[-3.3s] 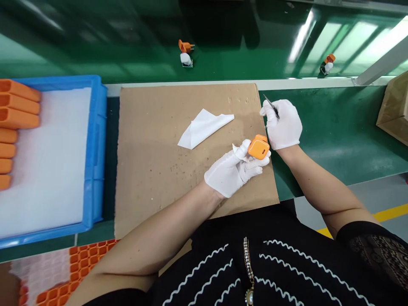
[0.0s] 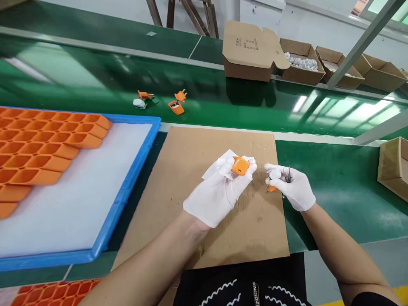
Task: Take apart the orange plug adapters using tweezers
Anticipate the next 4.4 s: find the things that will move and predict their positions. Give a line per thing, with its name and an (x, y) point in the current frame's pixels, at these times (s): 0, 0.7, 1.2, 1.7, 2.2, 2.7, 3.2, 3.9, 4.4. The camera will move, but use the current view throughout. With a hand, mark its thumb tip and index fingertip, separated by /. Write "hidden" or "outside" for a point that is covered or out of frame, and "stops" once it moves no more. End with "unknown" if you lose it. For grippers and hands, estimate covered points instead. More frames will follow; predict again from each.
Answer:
metal tweezers: (288, 176) (289, 185) (286, 189) (291, 180) (295, 186) (292, 192) (288, 202) (280, 208) (273, 214)
orange adapter shell: (240, 166) (255, 188) (267, 205) (256, 178) (254, 178) (257, 181) (257, 185) (260, 187) (262, 188)
circuit board with orange plug cap: (273, 178) (278, 180) (279, 182) (280, 174) (280, 178) (278, 181) (273, 184) (273, 187) (273, 187)
right hand: (267, 182)/(274, 182) (272, 184)/(273, 186) (270, 186)/(266, 174) (277, 178)/(272, 164) (275, 183)/(272, 167) (276, 186)/(270, 171) (271, 187)/(265, 175) (276, 190)/(265, 178) (271, 197)/(264, 178)

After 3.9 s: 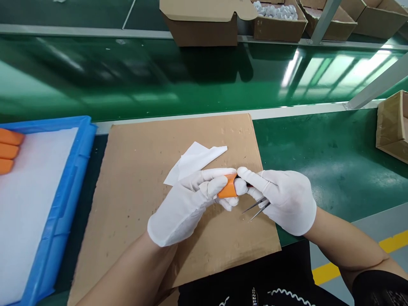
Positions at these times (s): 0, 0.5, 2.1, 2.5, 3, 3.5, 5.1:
metal tweezers: (259, 207) (251, 215) (260, 228) (273, 204) (276, 171) (288, 197) (295, 197)
orange adapter shell: (228, 186) (232, 186) (229, 187) (232, 185) (242, 182) (232, 191) (228, 184)
circuit board with orange plug cap: (241, 185) (242, 185) (250, 185) (248, 182) (256, 197) (243, 168) (239, 175)
left hand: (229, 177)/(241, 173) (233, 178)/(242, 175) (226, 189)/(234, 172) (227, 182)/(236, 161) (237, 188)/(241, 165) (242, 201)/(234, 186) (234, 187)/(233, 173)
right hand: (253, 184)/(237, 172) (249, 194)/(237, 172) (232, 200)/(227, 177) (243, 189)/(238, 178) (245, 168)/(251, 191) (261, 181)/(250, 162) (252, 202)/(246, 196)

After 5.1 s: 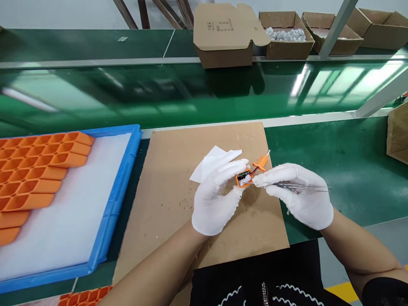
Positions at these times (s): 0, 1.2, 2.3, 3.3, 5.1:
metal tweezers: (300, 187) (313, 164) (250, 178) (249, 181) (268, 166)
left hand: (248, 182)/(250, 168) (241, 174)/(242, 159) (236, 170)/(244, 166) (243, 167)/(243, 158) (225, 149)/(230, 152)
right hand: (265, 192)/(261, 184) (285, 173)/(271, 149) (274, 179)/(253, 171) (274, 182)/(253, 174) (272, 170)/(262, 163)

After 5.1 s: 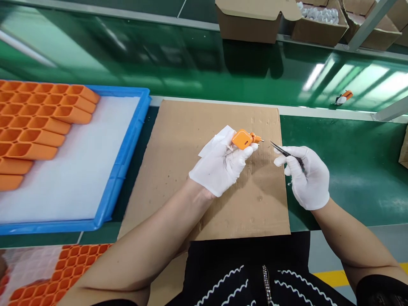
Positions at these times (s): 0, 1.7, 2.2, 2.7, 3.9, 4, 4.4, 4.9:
metal tweezers: (285, 153) hidden (293, 99) (304, 92) (271, 188) (269, 186) (293, 174) (297, 170)
orange adapter shell: (242, 139) (199, 60) (87, 39) stops
circuit board with orange plug cap: (256, 139) (193, 40) (75, 16) stops
orange adapter shell: hidden hidden hidden (82, 141) (237, 175) (235, 169) (234, 158) hidden
circuit board with orange plug cap: (343, 99) (343, 99) (316, 98) (293, 98) (264, 173) (259, 172) (270, 159) (272, 152)
left hand: (244, 128)/(247, 133) (220, 87)/(212, 77) unknown
right hand: (288, 158)/(279, 149) (298, 115)/(302, 107) (299, 106)/(294, 88) (288, 90)/(287, 102) (252, 172)/(246, 154) (253, 175)/(245, 153) (264, 164)/(261, 144) (265, 161)/(266, 141)

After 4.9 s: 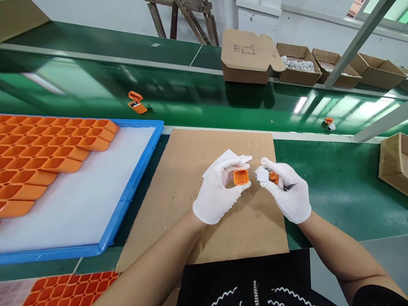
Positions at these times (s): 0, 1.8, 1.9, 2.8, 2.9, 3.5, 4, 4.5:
metal tweezers: (288, 187) (280, 192) (279, 191) (283, 194) (283, 195) (275, 200) (266, 211) (277, 200)
circuit board with orange plug cap: (265, 175) (258, 180) (258, 179) (264, 180) (263, 181) (257, 184) (256, 188) (258, 179)
right hand: (262, 180)/(262, 163) (261, 185)/(252, 171) (261, 185)/(253, 175) (268, 182)/(263, 167) (267, 183)/(262, 168) (263, 184)/(257, 172) (268, 188)/(253, 174) (262, 187)/(252, 169)

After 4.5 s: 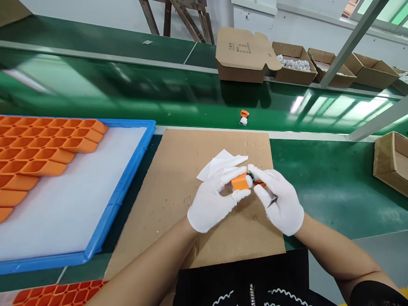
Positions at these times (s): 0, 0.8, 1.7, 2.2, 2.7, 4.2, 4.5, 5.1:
metal tweezers: (272, 201) (250, 209) (275, 205) (282, 204) (292, 180) (291, 188) (293, 187) (289, 200)
circuit board with orange plug cap: (252, 180) (254, 175) (256, 189) (260, 190) (262, 180) (264, 178) (265, 177) (261, 185)
left hand: (249, 192)/(252, 171) (246, 191)/(248, 172) (253, 197)/(253, 184) (253, 205)/(252, 181) (248, 186)/(254, 170) (245, 192)/(250, 174) (248, 192)/(249, 173) (242, 193)/(245, 173)
right hand: (258, 188)/(247, 169) (248, 194)/(243, 170) (262, 188)/(261, 195) (270, 193)/(267, 201) (268, 180)/(271, 188) (261, 183)/(259, 167) (264, 181)/(269, 157) (260, 193)/(264, 176)

